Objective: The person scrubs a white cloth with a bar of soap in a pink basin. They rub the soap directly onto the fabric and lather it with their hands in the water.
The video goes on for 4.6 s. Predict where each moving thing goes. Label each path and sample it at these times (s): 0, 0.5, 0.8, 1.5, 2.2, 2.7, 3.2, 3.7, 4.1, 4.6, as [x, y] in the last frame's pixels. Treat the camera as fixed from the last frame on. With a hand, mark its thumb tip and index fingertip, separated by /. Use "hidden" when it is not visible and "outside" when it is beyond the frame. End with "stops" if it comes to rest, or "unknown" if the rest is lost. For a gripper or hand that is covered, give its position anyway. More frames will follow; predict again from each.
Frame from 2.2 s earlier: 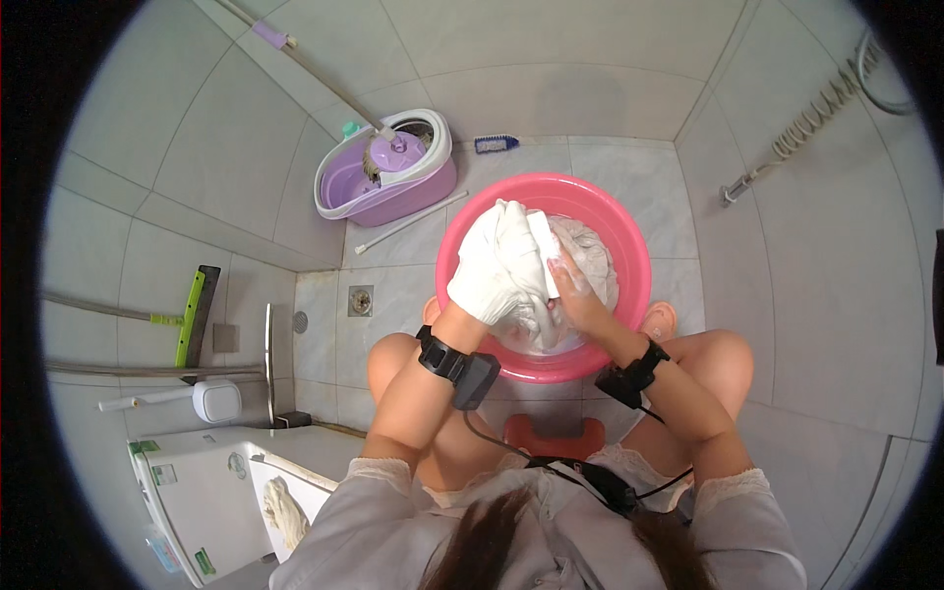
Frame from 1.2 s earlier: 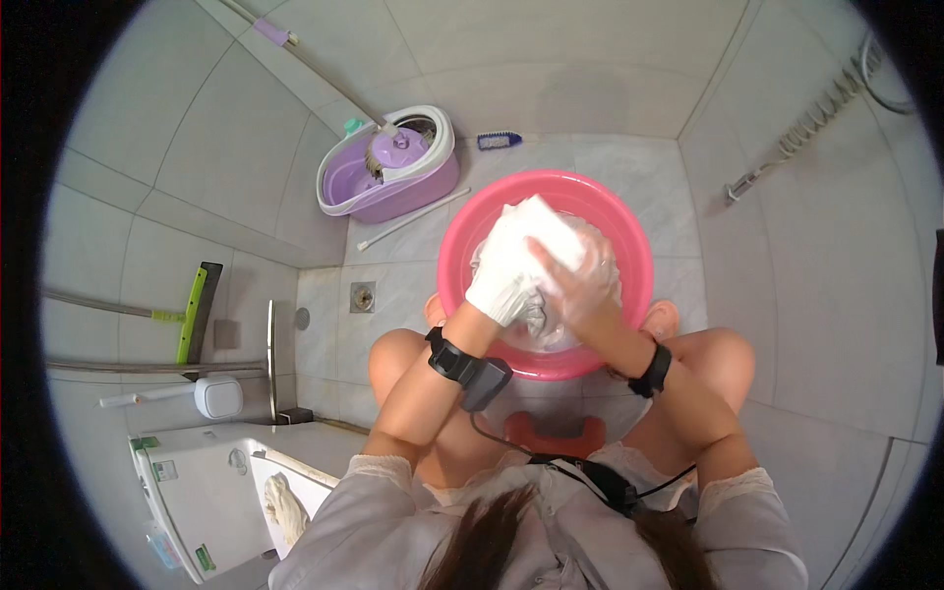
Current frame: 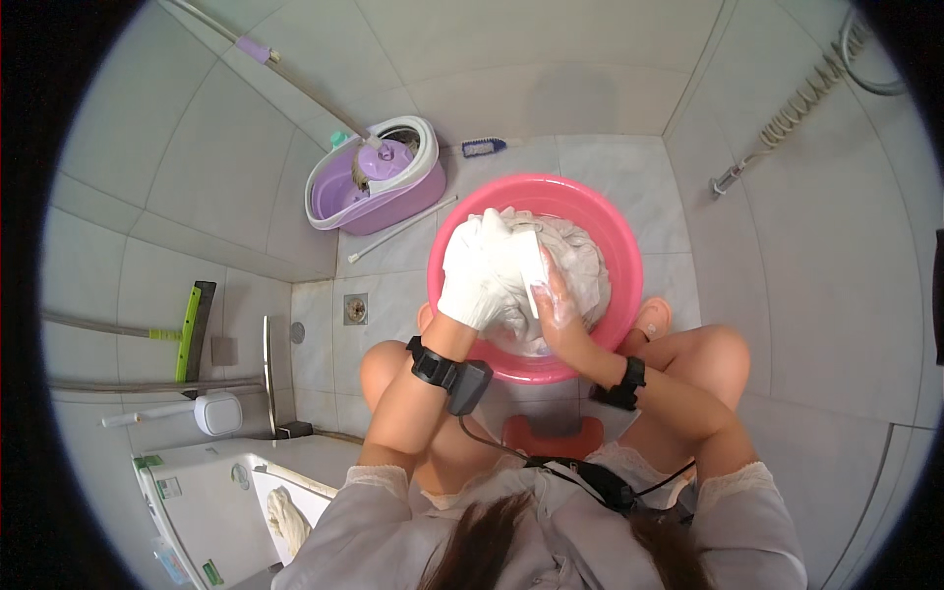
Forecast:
white soap bar: [529, 265] [532, 307] [540, 305] [542, 253] [538, 241] [537, 262] [537, 236] [565, 190] [530, 239] [569, 194]
left hand: [523, 250]/[512, 234] [515, 231]/[503, 234] [512, 241]/[503, 235] [517, 219]/[508, 202] [529, 227]/[535, 219] [534, 238]/[536, 218] [515, 233]/[541, 221] [541, 255]/[545, 230] [519, 233]/[540, 221] [521, 241]/[532, 235]
right hand: [532, 286]/[535, 247] [527, 295]/[528, 265] [540, 289]/[540, 282] [560, 248]/[527, 244] [543, 270]/[538, 227] [525, 291]/[513, 251] [526, 273]/[513, 236] [552, 223]/[556, 180] [526, 269]/[515, 230] [551, 232]/[551, 190]

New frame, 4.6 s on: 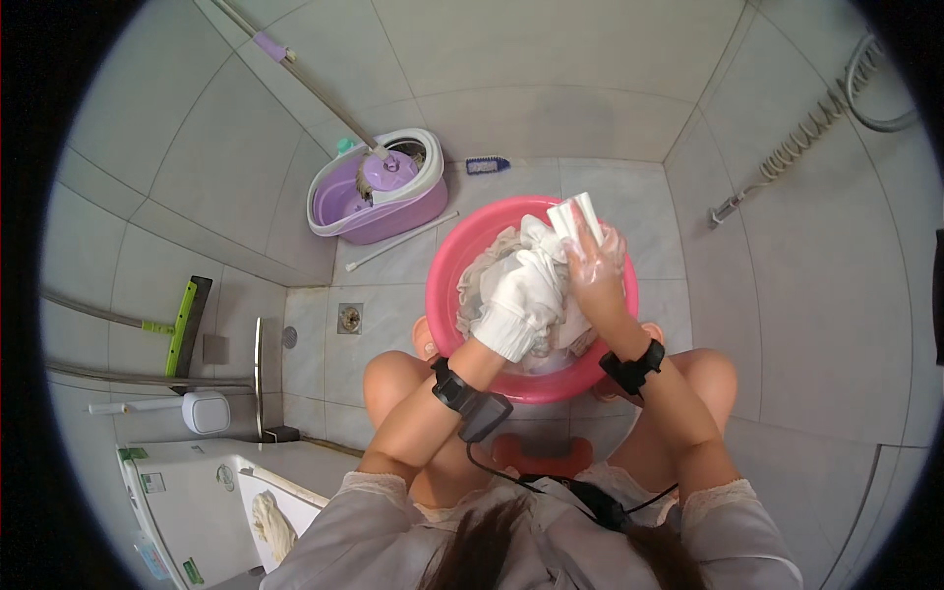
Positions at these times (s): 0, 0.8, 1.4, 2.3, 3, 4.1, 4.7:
white soap bar: [575, 221] [584, 233] [601, 230] [658, 212] [688, 198] [551, 260] [552, 243]
white cloth garment: [522, 291] [512, 283] [520, 293] [562, 301] [562, 285] [517, 284] [507, 287]
left hand: [525, 264]/[536, 259] [512, 253]/[526, 235] [526, 303]/[533, 265] [573, 312]/[576, 285] [561, 290]/[558, 266] [566, 285]/[557, 269] [554, 273]/[544, 257]
right hand: [556, 257]/[559, 217] [604, 228]/[583, 215] [635, 217]/[581, 208] [690, 214]/[652, 189] [719, 212]/[691, 178] [545, 281]/[546, 242] [529, 285]/[531, 241]

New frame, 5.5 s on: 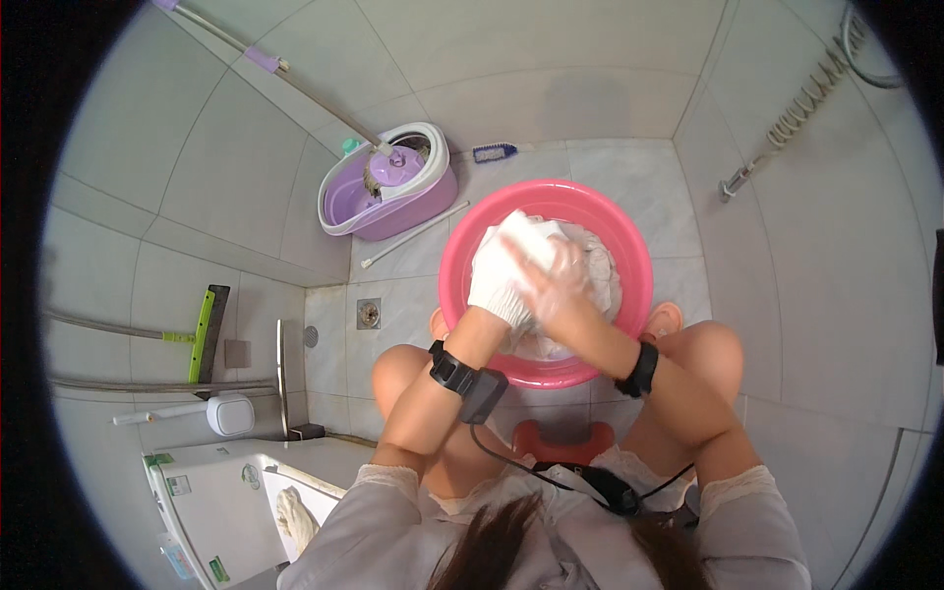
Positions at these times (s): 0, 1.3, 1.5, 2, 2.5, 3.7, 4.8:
white soap bar: [528, 239] [539, 252] [552, 238] [538, 244] [559, 237] [576, 245] [562, 272]
left hand: [549, 242]/[551, 240] [556, 246]/[563, 246] [562, 245]/[564, 248] [545, 248]/[552, 244] [558, 280]/[561, 258] [558, 262]/[560, 247] [533, 265]/[532, 253]
right hand: [521, 281]/[511, 234] [542, 280]/[530, 241] [536, 278]/[533, 236] [539, 277]/[523, 239] [561, 264]/[563, 224] [564, 282]/[550, 246] [583, 256]/[547, 255]

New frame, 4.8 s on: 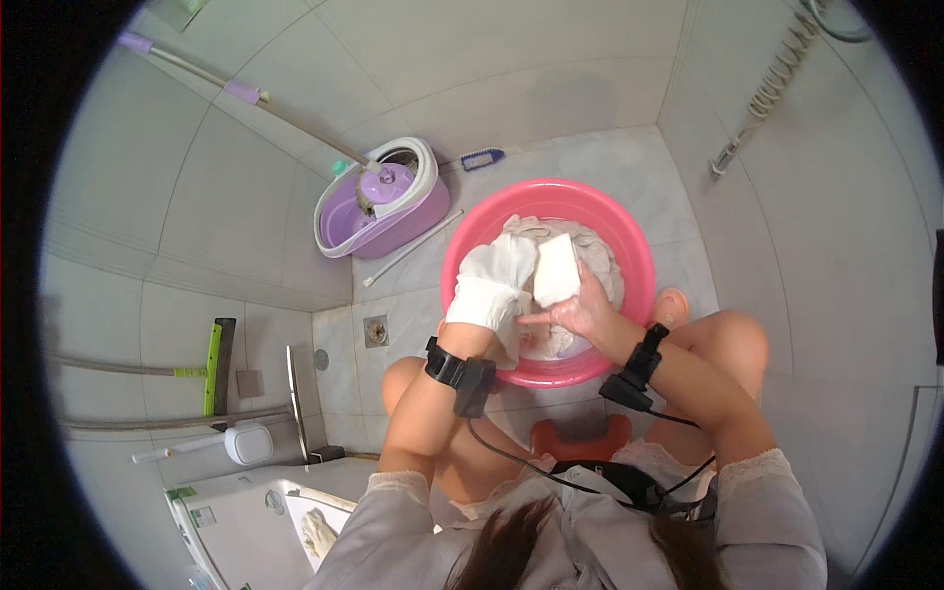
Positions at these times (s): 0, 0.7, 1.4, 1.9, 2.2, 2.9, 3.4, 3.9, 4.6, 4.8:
white soap bar: [556, 270] [551, 231] [533, 266] [539, 255] [534, 248] [558, 253] [553, 255] [538, 266] [534, 253] [549, 240]
white cloth garment: [513, 283] [535, 303] [528, 270] [524, 275] [529, 278] [522, 283] [536, 292] [548, 268] [528, 280] [539, 289]
left hand: [525, 267]/[523, 254] [541, 253]/[550, 227] [539, 251]/[557, 241] [536, 238]/[552, 234] [529, 242]/[550, 243] [546, 260]/[551, 246] [564, 281]/[571, 265] [550, 269]/[555, 257] [529, 240]/[558, 236] [527, 244]/[554, 240]
right hand: [574, 251]/[539, 254] [584, 218]/[538, 212] [536, 302]/[523, 260] [537, 296]/[533, 248] [532, 300]/[525, 250] [563, 264]/[569, 230] [548, 296]/[542, 252] [545, 301]/[532, 259] [546, 283]/[535, 239] [547, 276]/[533, 235]

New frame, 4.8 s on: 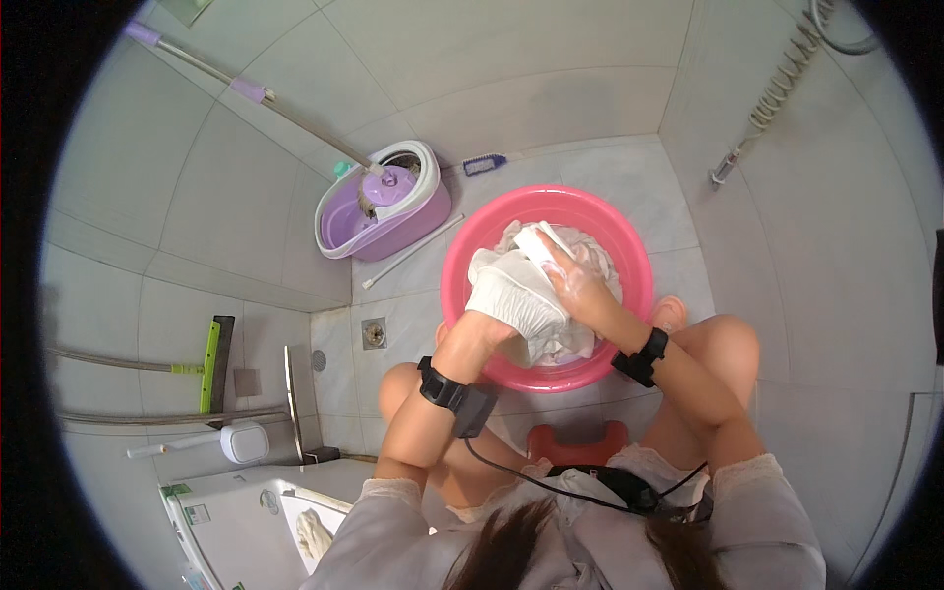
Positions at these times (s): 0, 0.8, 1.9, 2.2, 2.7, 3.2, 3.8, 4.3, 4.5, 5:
white soap bar: [543, 246] [511, 280] [578, 226] [528, 258] [523, 276] [553, 228] [583, 214] [550, 232] [502, 270] [534, 229]
white cloth garment: [531, 295] [524, 269] [513, 291] [518, 297] [529, 292] [528, 293] [497, 282] [521, 284] [531, 270] [516, 282]
left hand: [520, 250]/[548, 247] [502, 245]/[525, 237] [528, 247]/[528, 236] [546, 286]/[542, 276] [555, 293]/[556, 271] [552, 289]/[553, 256] [512, 269]/[506, 239] [543, 262]/[536, 250] [528, 260]/[536, 244] [503, 246]/[525, 231]
right hand: [539, 283]/[527, 241] [525, 309]/[504, 276] [605, 223]/[575, 216] [539, 297]/[519, 266] [536, 304]/[513, 269] [554, 270]/[538, 233] [594, 219]/[589, 208] [541, 267]/[534, 229] [519, 298]/[503, 254] [525, 276]/[513, 231]

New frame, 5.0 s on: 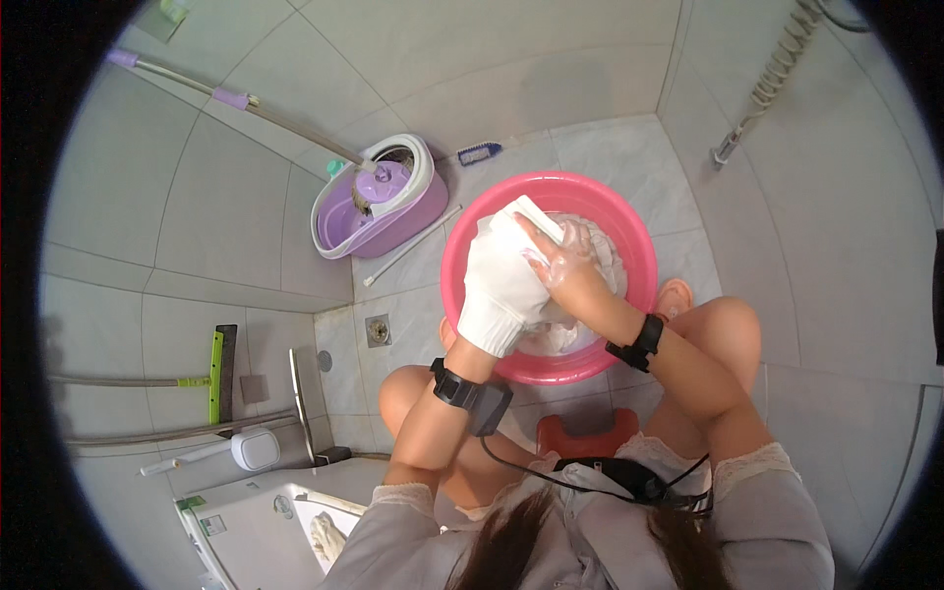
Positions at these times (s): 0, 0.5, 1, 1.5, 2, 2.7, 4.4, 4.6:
white soap bar: [533, 223] [514, 281] [535, 230] [527, 231] [512, 277] [519, 279] [537, 229] [505, 285]
white cloth garment: [518, 277] [518, 263] [515, 280] [508, 284] [505, 275] [502, 273] [517, 284] [537, 263]
left hand: [502, 241]/[525, 225] [551, 267]/[541, 237] [552, 295]/[549, 252] [554, 298]/[541, 267] [558, 294]/[546, 244] [540, 290]/[534, 264] [552, 261]/[544, 241] [552, 266]/[546, 247]
right hand: [526, 270]/[511, 226] [513, 315]/[487, 280] [531, 279]/[512, 242] [533, 270]/[517, 228] [513, 312]/[493, 280] [522, 299]/[507, 263] [532, 295]/[518, 252] [516, 326]/[499, 289]

